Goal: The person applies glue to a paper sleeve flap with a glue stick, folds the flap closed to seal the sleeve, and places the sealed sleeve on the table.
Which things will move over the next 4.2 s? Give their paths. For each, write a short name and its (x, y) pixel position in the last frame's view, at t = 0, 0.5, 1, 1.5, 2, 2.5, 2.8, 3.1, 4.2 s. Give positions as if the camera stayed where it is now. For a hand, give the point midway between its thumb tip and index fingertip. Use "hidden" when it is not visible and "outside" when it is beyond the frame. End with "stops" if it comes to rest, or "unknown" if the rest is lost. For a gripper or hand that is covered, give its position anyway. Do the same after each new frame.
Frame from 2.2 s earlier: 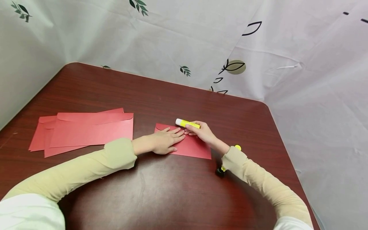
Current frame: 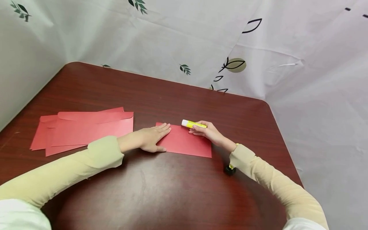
red paper envelope: (183, 140) (183, 140) (183, 139) (183, 140) (175, 135) (141, 117) (112, 118) (103, 120) (96, 128)
yellow glue stick: (194, 125) (203, 127) (203, 127) (204, 126) (209, 124) (213, 132) (212, 135) (209, 136) (208, 133)
left hand: (166, 140) (159, 138) (159, 135) (161, 133) (152, 127) (110, 108) (82, 103) (70, 107) (79, 113)
right hand: (190, 127) (199, 128) (199, 128) (200, 127) (206, 127) (209, 135) (208, 138) (206, 138) (204, 136)

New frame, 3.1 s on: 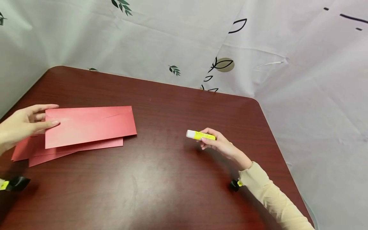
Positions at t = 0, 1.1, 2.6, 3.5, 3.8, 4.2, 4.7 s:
red paper envelope: (90, 126) (84, 134) stops
yellow glue stick: (201, 136) (199, 133) (176, 119) (177, 122) (175, 123) (175, 124) (175, 126)
left hand: (55, 113) (64, 120) (175, 119) (174, 122) stops
right hand: (198, 138) (196, 136) (184, 124) (183, 129) (182, 133) (180, 134) (182, 137)

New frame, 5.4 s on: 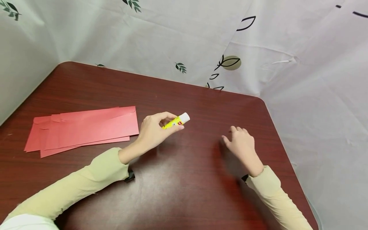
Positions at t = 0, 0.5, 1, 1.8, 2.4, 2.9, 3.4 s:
yellow glue stick: (176, 122) (173, 125) (173, 127) (175, 129) (178, 130) (179, 130) hidden
yellow glue stick cap: (233, 142) (232, 141) (206, 125) (194, 128) (194, 130) (194, 130) hidden
left hand: (178, 124) (176, 125) (177, 128) (178, 130) (182, 132) (183, 131) unknown
right hand: (225, 135) (233, 141) (206, 126) (193, 128) stops

